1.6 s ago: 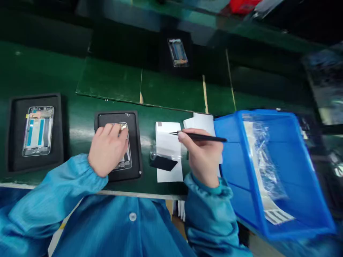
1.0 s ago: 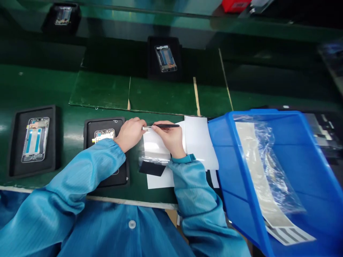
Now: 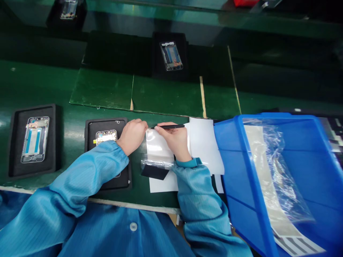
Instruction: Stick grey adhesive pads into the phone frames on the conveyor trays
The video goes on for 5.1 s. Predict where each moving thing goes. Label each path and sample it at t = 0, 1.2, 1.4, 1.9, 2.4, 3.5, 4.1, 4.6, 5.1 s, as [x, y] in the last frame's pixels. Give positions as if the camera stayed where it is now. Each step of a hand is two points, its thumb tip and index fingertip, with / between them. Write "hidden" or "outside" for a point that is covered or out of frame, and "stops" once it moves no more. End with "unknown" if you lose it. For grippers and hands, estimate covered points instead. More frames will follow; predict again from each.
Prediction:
black tweezers: [169, 126] [180, 133] [177, 142] [147, 149] [140, 147] [134, 149] [122, 144] stops
small grey adhesive pad: hidden [154, 131] [146, 140] [122, 152] [115, 151] [111, 151] [102, 145] stops
left hand: [144, 128]/[145, 131] [150, 132]/[151, 132] [142, 139]/[143, 141] [121, 149]/[123, 152] [115, 148]/[117, 151] [111, 149]/[112, 152] [96, 152]/[100, 149] [97, 151]/[100, 145] [97, 152]/[101, 146]
right hand: [156, 127]/[158, 126] [162, 132]/[165, 129] [157, 139]/[161, 136] [130, 150]/[135, 146] [123, 148]/[128, 144] [118, 150]/[124, 147] [108, 143]/[113, 143] stops

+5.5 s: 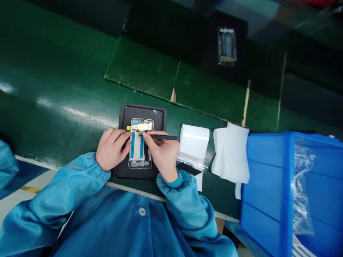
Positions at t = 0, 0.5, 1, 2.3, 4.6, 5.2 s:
black tweezers: [159, 136] [158, 136] [160, 136] [173, 169] [245, 158] [239, 154]
black tray with phone frame: [227, 46] [227, 46] [227, 46] [227, 46] hidden [193, 52]
right hand: [145, 133]/[146, 134] [145, 133]/[146, 134] [147, 133]/[149, 133] [159, 166]/[159, 164] [237, 152]/[229, 149] [234, 150]/[223, 146]

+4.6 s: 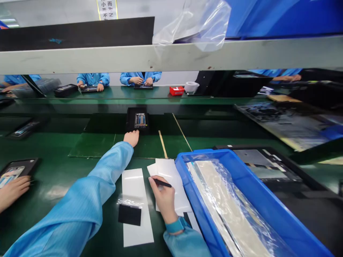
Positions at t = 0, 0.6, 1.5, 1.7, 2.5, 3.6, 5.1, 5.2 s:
black tweezers: [161, 183] [159, 182] [160, 187] [168, 185] [150, 212] [146, 216] [109, 190] [102, 186]
black tray with phone frame: hidden [122, 130] [81, 200] [86, 201] [85, 198] stops
black tray with phone frame: hidden hidden [84, 203] [88, 204] [88, 197] stops
clear film with black adhesive strips: [130, 213] [130, 213] [130, 213] [130, 213] [134, 203] [132, 204] hidden [139, 203]
right hand: [151, 179]/[152, 179] [151, 178]/[150, 179] [151, 181]/[153, 180] [158, 178]/[160, 177] [142, 205]/[144, 202] [136, 208]/[138, 207] [98, 190]/[102, 190] [92, 186]/[96, 186]

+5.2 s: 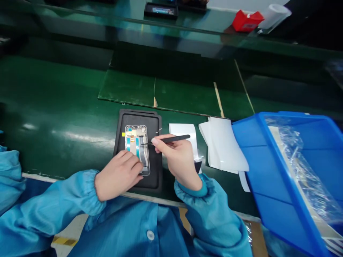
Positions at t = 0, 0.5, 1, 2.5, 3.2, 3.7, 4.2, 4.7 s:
black tweezers: [167, 140] [152, 128] [152, 129] [190, 130] [225, 175] [238, 176] [219, 140] [313, 182]
clear film with black adhesive strips: [198, 164] [198, 164] [198, 164] [198, 164] [190, 168] [189, 144] [180, 160] [177, 156]
folded white sheet of grey pads: [183, 146] [183, 146] [183, 146] [183, 146] [183, 146] [183, 146] [183, 146] [254, 132]
left hand: [141, 173]/[141, 167] [127, 144]/[128, 137] [127, 145]/[130, 138] [128, 147]/[134, 138] [178, 168]/[177, 159] [176, 144]/[175, 140] [173, 151]/[174, 149] [168, 147]/[171, 143]
right hand: [153, 139]/[154, 139] [138, 129]/[141, 131] [139, 130]/[140, 132] [169, 129]/[171, 128] [208, 168]/[210, 166] [218, 166]/[221, 164] [209, 143]/[206, 140] [267, 154]/[265, 155]

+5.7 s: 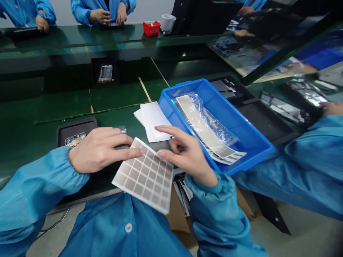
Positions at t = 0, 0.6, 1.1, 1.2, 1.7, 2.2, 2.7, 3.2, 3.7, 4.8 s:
black tweezers: [181, 148] [157, 147] [157, 142] [156, 143] [158, 143] [159, 143] [158, 143] [158, 142] [161, 141] [117, 146]
folded white sheet of grey pads: [145, 176] [141, 166] [140, 170] [140, 170] [139, 168] [139, 169] [139, 169] [138, 168] [139, 170] [118, 148]
small grey adhesive pad: hidden hidden hidden hidden [142, 147] [142, 147] [142, 147] [142, 147] [142, 146] [96, 155]
left hand: [127, 149]/[140, 150] [137, 154]/[140, 148] [137, 157]/[139, 149] [137, 157]/[140, 149] [137, 156]/[140, 149] [137, 156]/[140, 151] [137, 156]/[140, 150] [136, 155]/[140, 151] [136, 156]/[137, 150] [94, 154]/[96, 156]
right hand: [158, 150]/[156, 135] [151, 145]/[151, 144] [147, 144]/[147, 142] [147, 145]/[147, 142] [149, 145]/[150, 142] [149, 145]/[150, 143] [149, 144]/[150, 142] [148, 144]/[151, 142] [151, 143]/[154, 141] [106, 150]/[111, 146]

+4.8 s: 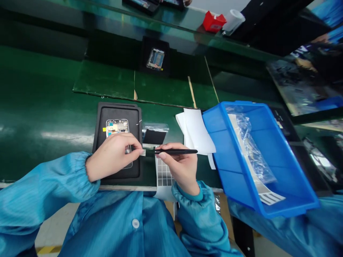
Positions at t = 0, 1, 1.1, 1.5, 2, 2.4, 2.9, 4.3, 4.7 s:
black tweezers: [173, 151] [137, 129] [138, 129] [135, 133] [135, 133] [135, 133] [140, 133] [199, 143] [178, 135]
black tray with phone frame: [118, 141] [118, 141] [118, 141] [118, 141] [118, 141] [118, 141] [118, 141] [50, 129] [59, 132]
small grey adhesive pad: [143, 152] [115, 135] [115, 135] [113, 137] [114, 136] [113, 137] [115, 138] hidden hidden
left hand: [141, 150]/[142, 153] [121, 170]/[121, 164] [120, 169]/[120, 164] [118, 164]/[117, 160] [107, 152]/[107, 148] [108, 146]/[110, 140] [111, 146]/[115, 137] [54, 115]/[41, 106] [149, 134]/[151, 124]
right hand: [159, 152]/[163, 148] [123, 131]/[128, 131] [122, 131]/[127, 131] [121, 134]/[125, 134] [121, 134]/[124, 134] [121, 134]/[124, 134] [125, 133]/[127, 133] [183, 141]/[185, 137] [169, 133]/[169, 130]

